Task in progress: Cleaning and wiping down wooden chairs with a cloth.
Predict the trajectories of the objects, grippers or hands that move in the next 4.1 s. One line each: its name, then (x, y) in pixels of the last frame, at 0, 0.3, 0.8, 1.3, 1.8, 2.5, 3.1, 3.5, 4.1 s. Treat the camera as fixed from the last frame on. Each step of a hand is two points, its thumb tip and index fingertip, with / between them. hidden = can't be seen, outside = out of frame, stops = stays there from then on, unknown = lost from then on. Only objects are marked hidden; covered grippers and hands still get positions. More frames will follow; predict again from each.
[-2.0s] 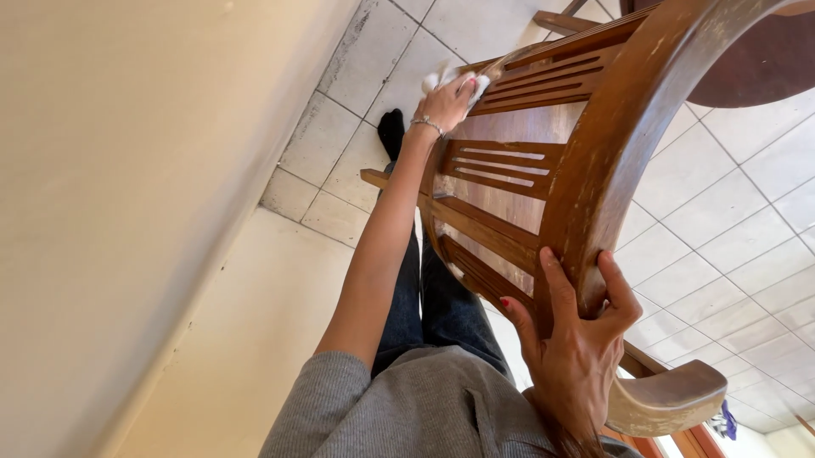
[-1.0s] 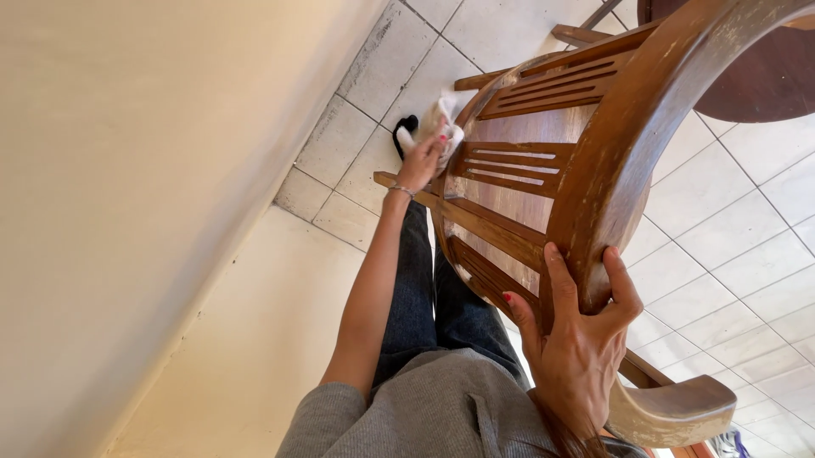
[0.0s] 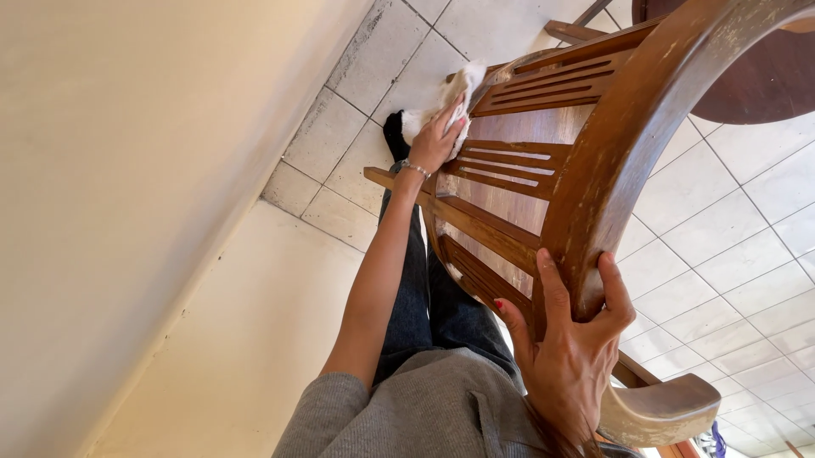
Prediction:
wooden armchair with slatted back: (545, 188) (541, 185) (544, 165) (541, 158) (541, 159) (533, 192) (532, 228) (569, 247) (555, 240)
white cleaning cloth: (451, 109) (454, 114) (442, 116) (448, 104) (471, 79) (452, 105) (456, 144) (467, 181) (431, 191)
left hand: (460, 124)/(460, 100) (460, 119)/(459, 99) (457, 114)/(456, 103) (470, 101)/(468, 90) (488, 80)/(489, 71) (448, 93)/(452, 97) (458, 133)/(452, 129) (472, 170)/(470, 170) (434, 178)/(439, 168)
right hand: (499, 309)/(548, 261) (495, 312)/(542, 261) (499, 310)/(533, 262) (501, 312)/(526, 271) (502, 318)/(523, 281) (477, 317)/(528, 266) (516, 384)/(578, 342) (576, 329)/(697, 320) (543, 363)/(652, 340)

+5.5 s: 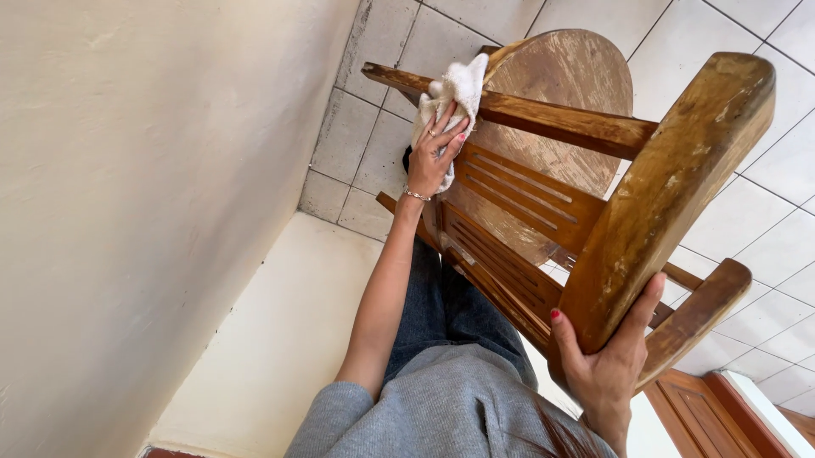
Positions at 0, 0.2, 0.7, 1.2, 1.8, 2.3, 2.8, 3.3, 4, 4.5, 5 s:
white cleaning cloth: (451, 112) (441, 135) (433, 131) (431, 117) (476, 131) (485, 153) (478, 158) (473, 163) (474, 175) (527, 132) (508, 119)
left hand: (459, 141)/(466, 123) (451, 170)/(454, 147) (437, 150)/(443, 134) (443, 138)/(447, 125) (481, 166)/(486, 140) (504, 179)/(504, 144) (501, 188)/(508, 166) (487, 175)/(490, 152) (481, 175)/(482, 152) (541, 158)/(553, 123) (514, 143)/(529, 115)
right hand: (556, 317)/(667, 281) (562, 304)/(672, 270) (557, 307)/(667, 272) (561, 304)/(676, 270) (558, 302)/(668, 269) (568, 299)/(677, 264) (568, 301)/(678, 269) (565, 301)/(679, 266) (565, 310)/(669, 271) (570, 316)/(674, 279) (569, 323)/(675, 285)

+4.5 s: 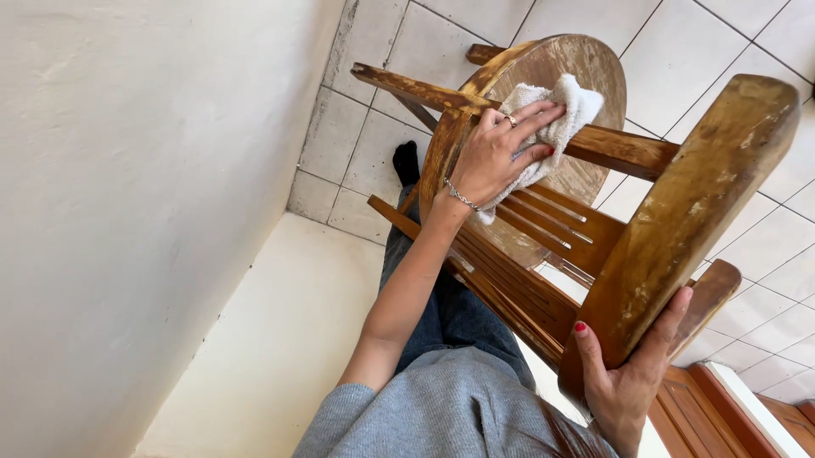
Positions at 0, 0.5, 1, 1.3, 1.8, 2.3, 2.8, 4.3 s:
white cleaning cloth: (541, 125) (521, 111) (495, 99) (484, 108) (452, 106) (441, 91) (431, 97) (422, 107)
left hand: (556, 153)/(570, 115) (527, 136)/(544, 107) (505, 125)/(514, 94) (487, 116)/(492, 90) (462, 104)/(470, 75) (459, 104)/(463, 86) (440, 93)/(441, 77) (425, 93)/(386, 104)
right hand: (580, 323)/(694, 291) (579, 331)/(694, 299) (586, 334)/(704, 305) (585, 333)/(703, 301) (597, 317)/(701, 305) (610, 318)/(705, 312) (624, 334)/(721, 322) (442, 191)/(465, 140)

